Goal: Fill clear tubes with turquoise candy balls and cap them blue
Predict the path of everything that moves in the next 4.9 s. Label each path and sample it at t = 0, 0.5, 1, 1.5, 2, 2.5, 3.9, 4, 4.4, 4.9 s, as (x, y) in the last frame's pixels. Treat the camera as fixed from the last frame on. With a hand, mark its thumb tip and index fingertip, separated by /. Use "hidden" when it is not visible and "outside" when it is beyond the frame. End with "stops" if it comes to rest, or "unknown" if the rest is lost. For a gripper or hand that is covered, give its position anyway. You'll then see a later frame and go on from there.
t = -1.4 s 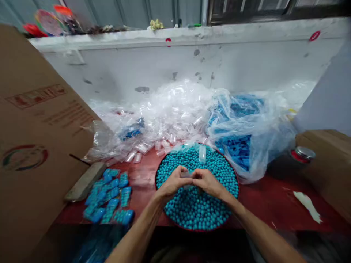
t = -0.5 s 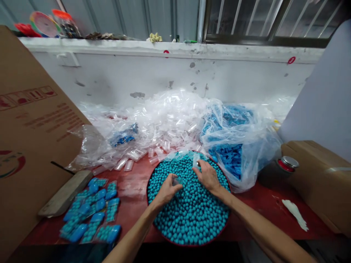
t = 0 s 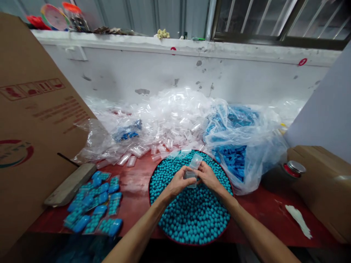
clear plastic tube: (190, 178) (185, 180) (180, 182) (184, 184) (184, 188) (180, 189) (187, 194) (188, 194) (186, 194) (189, 182)
clear plastic tube: (195, 163) (194, 171) (187, 175) (191, 177) (190, 181) (191, 183) hidden hidden hidden hidden
left hand: (196, 179)/(193, 173) (192, 184)/(189, 181) (185, 186)/(182, 181) (189, 190)/(187, 183) (190, 196)/(187, 191) (186, 196)/(184, 186) (187, 200)/(187, 187) (186, 200)/(188, 187) (188, 201)/(188, 185) (195, 190)/(187, 164)
right hand: (193, 171)/(194, 165) (197, 165)/(198, 167) (197, 166)/(197, 159) (194, 175)/(193, 173) (196, 177)/(195, 175) (196, 180)/(192, 172) (195, 172)/(190, 167) (194, 168)/(189, 162) (187, 176)/(182, 173) (189, 171)/(186, 168)

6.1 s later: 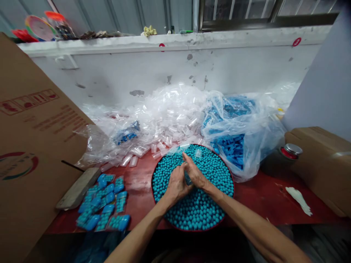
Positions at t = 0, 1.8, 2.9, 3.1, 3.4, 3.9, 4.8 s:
right hand: (184, 166)/(181, 155) (200, 155)/(193, 155) (178, 171)/(177, 163) (174, 178)/(172, 166) (211, 150)/(209, 146) (207, 159)/(203, 157) (199, 163)/(199, 160)

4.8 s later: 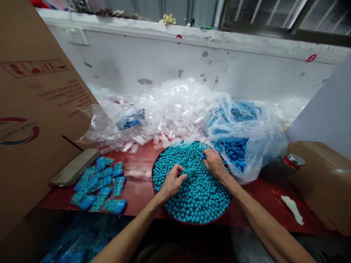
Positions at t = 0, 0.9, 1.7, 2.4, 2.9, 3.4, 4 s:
clear plastic tube: (185, 174) (185, 175) (189, 174) (186, 179) (185, 177) (189, 185) (183, 191)
blue tube cap: (202, 156) (187, 170) (191, 164) (187, 171) (188, 172) (188, 175) (181, 179)
left hand: (186, 175)/(184, 173) (187, 174)/(187, 169) (191, 173)/(193, 168) (190, 175)/(189, 167) (190, 178)/(188, 166) (192, 177)/(189, 171) (185, 182)/(185, 174)
right hand: (201, 159)/(201, 156) (194, 171)/(187, 165) (197, 164)/(192, 164) (194, 174)/(187, 172) (193, 172)/(188, 163) (184, 194)/(185, 169) (176, 204)/(182, 172)

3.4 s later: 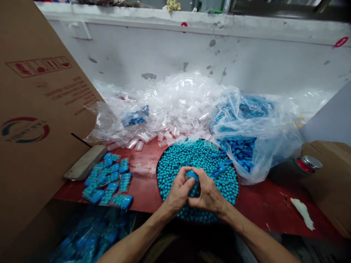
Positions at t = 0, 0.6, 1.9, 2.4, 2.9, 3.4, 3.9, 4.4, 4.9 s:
clear plastic tube: (194, 186) (187, 193) (135, 180) stops
clear plastic tube: hidden hidden hidden (190, 171) (193, 169) (190, 174) (189, 178) (192, 180) (191, 183)
blue tube cap: (192, 176) (185, 180) (137, 174) stops
blue tube cap: hidden hidden hidden hidden (197, 165) (193, 166) (191, 169) (194, 174) (193, 176)
left hand: (197, 179)/(194, 172) (189, 183)/(190, 175) (194, 176)/(192, 170) (193, 177)/(193, 171) (193, 171)/(194, 169) (194, 171)/(193, 165) (194, 173)/(194, 164) (194, 176)/(197, 166) (193, 179)/(196, 171)
right hand: (188, 195)/(190, 170) (180, 205)/(187, 173) (221, 173)/(218, 170) (203, 170)/(200, 165) (202, 168)/(196, 163) (201, 172)/(193, 167) (202, 179)/(192, 172) (200, 178)/(194, 171) (199, 183)/(193, 181)

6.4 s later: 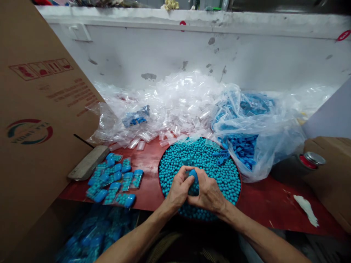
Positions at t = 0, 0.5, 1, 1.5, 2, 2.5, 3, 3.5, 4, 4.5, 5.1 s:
clear plastic tube: (193, 186) (164, 177) (153, 174) stops
clear plastic tube: hidden hidden hidden (193, 168) (188, 169) (191, 168) (188, 170) (191, 174) (191, 175) (193, 178) (195, 183)
blue tube cap: (192, 175) (167, 171) (153, 168) stops
blue tube cap: hidden hidden hidden hidden hidden (197, 163) (203, 165) (192, 167) (193, 169) (194, 168) (194, 173)
left hand: (196, 177)/(196, 171) (167, 173)/(168, 167) (177, 169)/(179, 166) (192, 172)/(193, 169) (192, 169)/(192, 167) (193, 168)/(192, 166) (191, 168)/(190, 167) (194, 172)/(193, 161) (194, 172)/(193, 165) (196, 174)/(195, 160) (198, 174)/(196, 169)
right hand: (188, 191)/(192, 169) (193, 184)/(194, 164) (195, 163)/(192, 158) (196, 171)/(192, 166) (219, 161)/(219, 163) (202, 163)/(197, 157) (205, 168)/(200, 164) (199, 168)/(193, 166) (201, 173)/(196, 165) (191, 187)/(193, 162) (188, 191)/(194, 167)

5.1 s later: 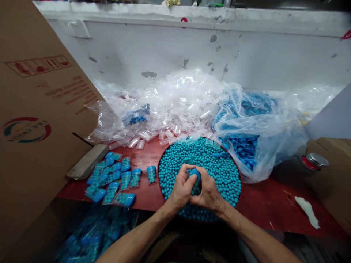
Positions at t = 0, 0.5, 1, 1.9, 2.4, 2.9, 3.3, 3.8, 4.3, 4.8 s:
clear plastic tube: (195, 184) (188, 190) (142, 176) (146, 170) stops
clear plastic tube: hidden hidden hidden (189, 166) (192, 168) (192, 171) (192, 174) (191, 179) (190, 181) (192, 178)
blue tube cap: (195, 174) (187, 179) (143, 169) (147, 164) stops
blue tube cap: hidden hidden hidden hidden (199, 162) (194, 164) (195, 166) (195, 172) stops
blue tube cap: hidden hidden hidden hidden (207, 154) (205, 162) (208, 167) (210, 173) (210, 176) (209, 176)
left hand: (198, 176)/(196, 170) (191, 181)/(192, 177) (146, 171)/(145, 163) (193, 170)/(193, 168) (195, 171)/(194, 167) (193, 171)/(194, 168) (195, 170)/(196, 161) (195, 174)/(196, 166) (194, 176)/(196, 169) (197, 182)/(198, 166)
right hand: (188, 192)/(195, 168) (182, 197)/(187, 172) (185, 172)/(183, 158) (219, 157)/(217, 155) (202, 156)/(202, 152) (200, 163)/(201, 162) (200, 167)/(201, 166) (201, 176)/(199, 175) (200, 179)/(197, 178) (199, 177)/(196, 175)

